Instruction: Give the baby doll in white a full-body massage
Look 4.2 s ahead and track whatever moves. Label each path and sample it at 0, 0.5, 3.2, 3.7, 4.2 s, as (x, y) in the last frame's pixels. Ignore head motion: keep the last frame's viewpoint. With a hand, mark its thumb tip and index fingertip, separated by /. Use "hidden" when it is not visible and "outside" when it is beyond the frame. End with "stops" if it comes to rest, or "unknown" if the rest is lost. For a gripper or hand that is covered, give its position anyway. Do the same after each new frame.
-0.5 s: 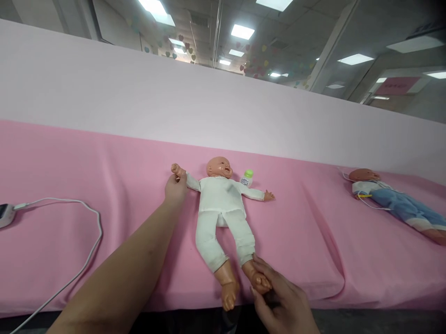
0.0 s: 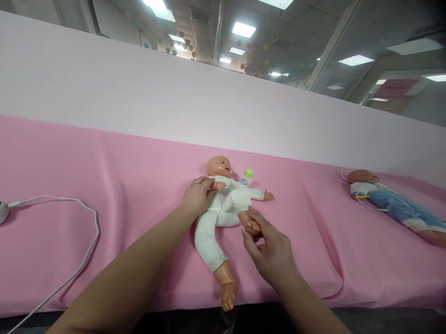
left hand: (213, 191)/(217, 181) (208, 185)/(208, 179) (186, 176)/(184, 170) (226, 190)/(210, 179) (224, 185)/(217, 179)
right hand: (248, 232)/(249, 211) (249, 235)/(252, 214) (272, 275)/(267, 262) (246, 195)/(238, 198) (233, 186)/(231, 181)

